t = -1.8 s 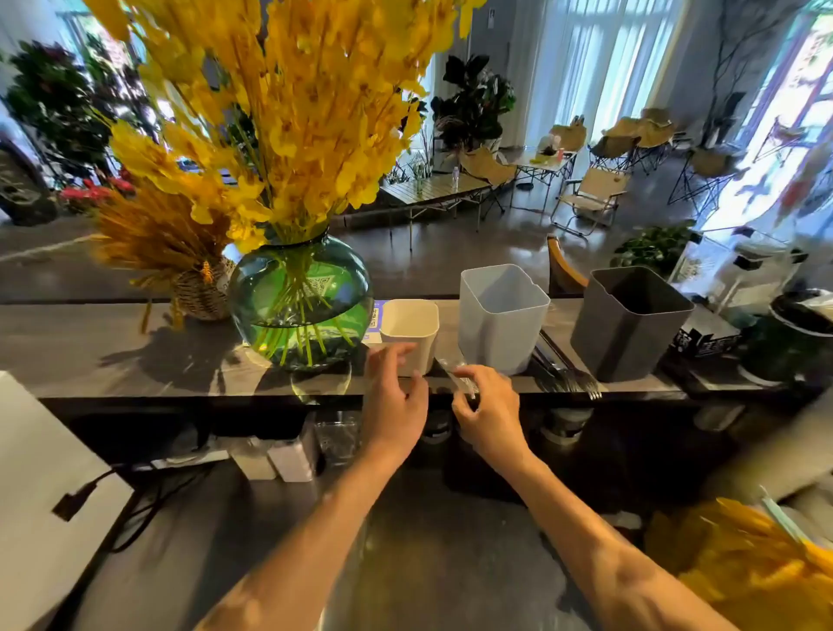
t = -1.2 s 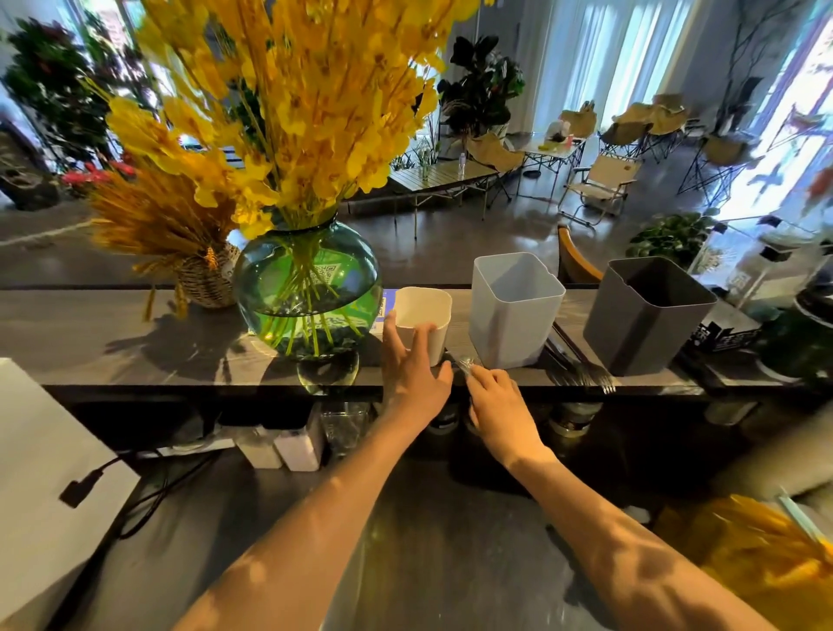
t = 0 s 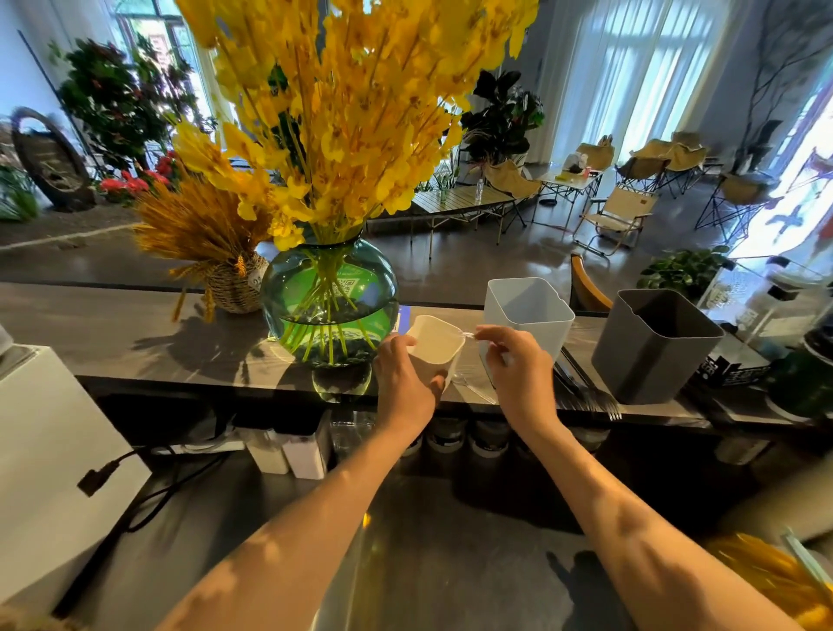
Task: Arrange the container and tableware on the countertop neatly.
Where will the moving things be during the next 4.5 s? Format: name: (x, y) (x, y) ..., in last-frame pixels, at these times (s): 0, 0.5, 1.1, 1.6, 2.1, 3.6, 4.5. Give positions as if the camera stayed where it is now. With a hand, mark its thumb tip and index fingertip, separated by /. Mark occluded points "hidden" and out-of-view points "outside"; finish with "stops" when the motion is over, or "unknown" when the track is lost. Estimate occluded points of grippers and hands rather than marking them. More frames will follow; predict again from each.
small white utensils: (470, 336) (471, 388) hidden hidden hidden hidden hidden
bunch of black forks: (582, 389) (582, 389) (582, 389) (582, 389) (582, 389) (616, 352) (557, 311)
left hand: (437, 378)/(414, 344) (445, 371)/(415, 353) (445, 369)/(406, 334) (434, 371)/(409, 340) (475, 419)/(434, 374) (579, 427)/(577, 372) (537, 353)/(539, 292)
right hand: (490, 348)/(479, 333) (481, 399)/(479, 390) (499, 357)/(501, 341) (472, 357)/(472, 338) (546, 415)/(545, 392) (655, 385)/(643, 356) (573, 310)/(563, 288)

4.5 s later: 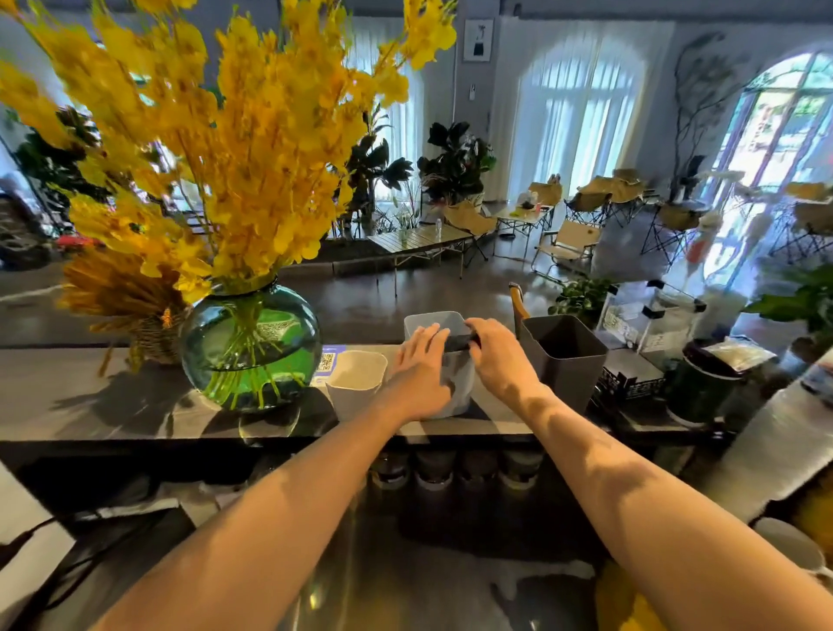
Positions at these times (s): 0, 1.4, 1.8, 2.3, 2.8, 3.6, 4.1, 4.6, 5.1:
small bunch of black knives: (612, 416) (612, 416) (613, 410) (648, 417) (687, 358) hidden hidden hidden hidden
yellow packaging bag: (630, 608) (630, 608) (630, 608) (630, 608) (630, 608) (630, 608) (630, 608) (630, 608) outside
left hand: (443, 383)/(443, 326) (607, 478)/(603, 424) (611, 469)/(604, 421) (627, 468)/(625, 415) (622, 421)/(635, 360) (552, 412)/(567, 358) (560, 425)/(586, 369) (612, 507)/(637, 453) (689, 626)/(699, 563)
right hand: (474, 341)/(466, 321) (612, 433)/(629, 418) (635, 430)/(634, 421) (703, 434)/(688, 426) (764, 388)/(749, 374) (610, 344)/(602, 333) (628, 352)/(619, 339) (675, 467)/(666, 443) (750, 588)/(742, 565)

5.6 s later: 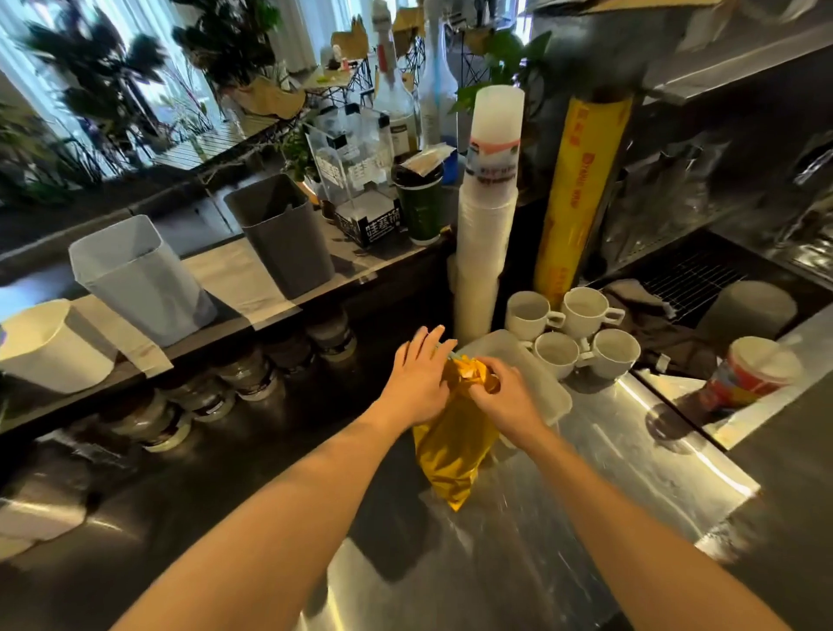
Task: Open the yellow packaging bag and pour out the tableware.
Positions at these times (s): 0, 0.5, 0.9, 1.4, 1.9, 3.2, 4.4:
yellow packaging bag: (456, 433) (454, 433) (419, 466) outside outside outside outside
light blue sealing clip: (458, 359) (442, 351) hidden hidden hidden hidden (184, 587)
left hand: (443, 377)/(452, 336) (444, 379)/(457, 351) (391, 406)/(401, 385) (261, 543)/(262, 529) (211, 567)/(226, 568) (229, 566)/(229, 549) (187, 566)/(190, 567)
right hand: (469, 383)/(470, 361) (476, 380)/(470, 369) (427, 405)/(411, 399) (277, 547)/(259, 550) (250, 588)/(253, 554) (283, 574)/(285, 554) (213, 575)/(225, 540)

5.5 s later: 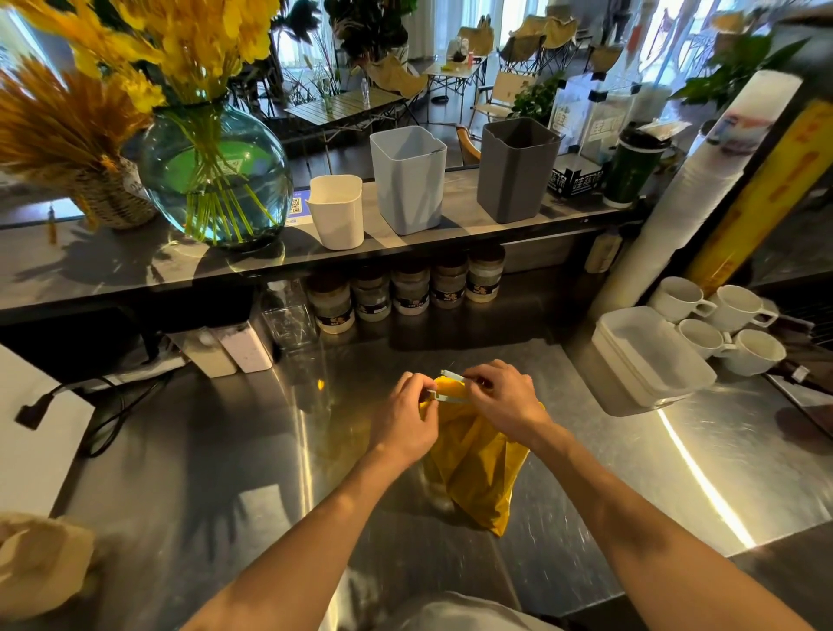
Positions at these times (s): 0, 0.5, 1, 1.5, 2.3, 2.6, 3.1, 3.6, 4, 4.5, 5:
yellow packaging bag: (475, 458) (492, 457) (489, 451) (495, 445) (497, 439) (502, 438) (505, 438) (473, 443) (400, 445) (388, 454) (416, 464)
light blue sealing clip: (449, 386) (498, 356) (541, 398) (553, 364) (462, 338) (440, 342) stops
left hand: (438, 400)/(435, 392) (488, 420)/(491, 365) (526, 383)/(504, 391) (508, 360)/(496, 381) (477, 338)/(472, 374) (470, 331)/(471, 370) (489, 364)/(454, 361) (407, 390)/(409, 377) (359, 380)/(366, 370) (449, 395)/(441, 390) (385, 439)/(391, 434)
right hand: (466, 375)/(462, 372) (509, 360)/(501, 356) (557, 366)/(546, 364) (584, 338)/(568, 352) (501, 320)/(494, 317) (504, 332)/(495, 334) (514, 364)/(508, 370) (473, 361)/(467, 376) (421, 382)/(418, 396) (462, 423)/(452, 406) (471, 421)/(465, 401)

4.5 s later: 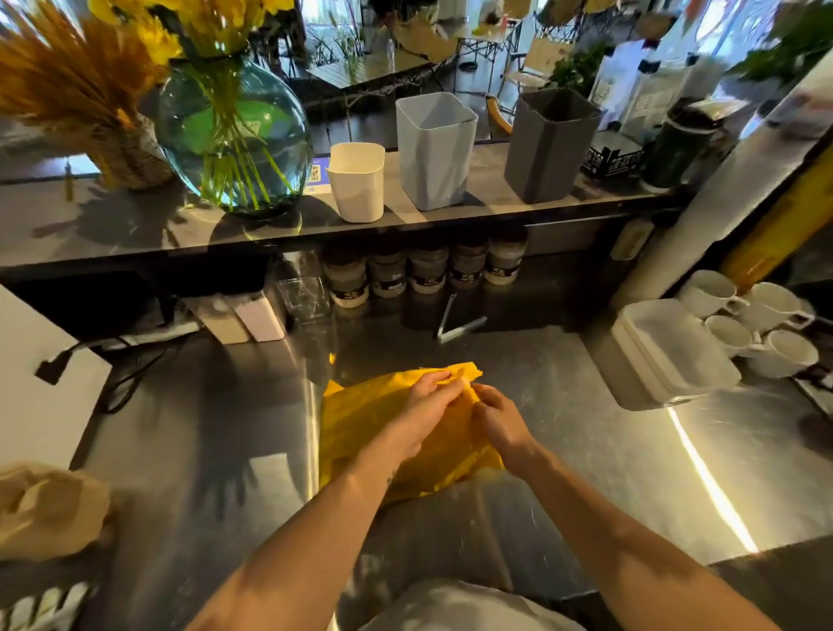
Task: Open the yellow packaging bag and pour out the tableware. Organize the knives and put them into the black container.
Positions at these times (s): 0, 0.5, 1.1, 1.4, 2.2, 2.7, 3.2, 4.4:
yellow packaging bag: (397, 433) (424, 445) (430, 446) (433, 446) (368, 453) (360, 455) (349, 458) (349, 458)
left hand: (463, 381)/(455, 374) (395, 419)/(401, 414) (364, 437)/(339, 424) (351, 438)/(336, 446) (261, 454)/(263, 457) (393, 448)/(392, 430) (506, 461)/(502, 435) (588, 521)/(580, 484)
right hand: (474, 409)/(465, 392) (484, 409)/(479, 388) (413, 480)/(409, 435) (417, 494)/(405, 438) (379, 498)/(354, 446) (449, 476)/(441, 431) (549, 490)/(545, 451) (601, 494)/(600, 483)

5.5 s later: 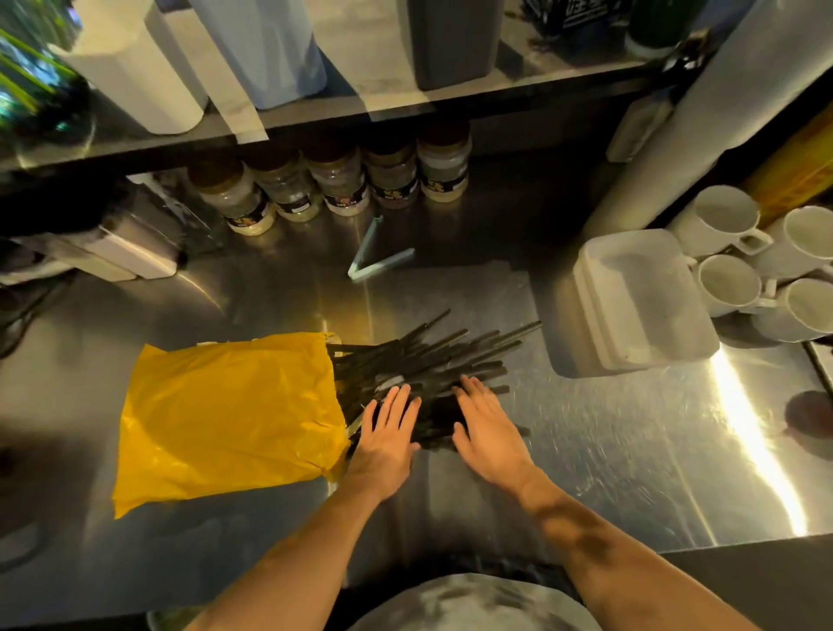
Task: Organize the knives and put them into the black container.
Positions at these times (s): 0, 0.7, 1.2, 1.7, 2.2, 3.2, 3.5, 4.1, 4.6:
large bunch of black knives: (442, 407) (442, 405) (455, 416) (457, 424) (448, 426) (478, 414) (489, 404) (457, 402) (429, 390)
left hand: (413, 447)/(411, 399) (427, 437)/(420, 379) (426, 439)/(435, 400) (434, 443)/(453, 416) (418, 436)/(440, 405) (399, 416)/(387, 377) (408, 408)/(396, 380) (461, 390)/(446, 388) (414, 365)/(404, 360)
right hand: (455, 422)/(460, 383) (456, 411)/(453, 361) (467, 453)/(479, 395) (467, 450)/(464, 408) (462, 443)/(464, 416) (508, 445)/(511, 435) (509, 444)/(512, 441) (441, 425)/(457, 404) (460, 417)/(455, 440)

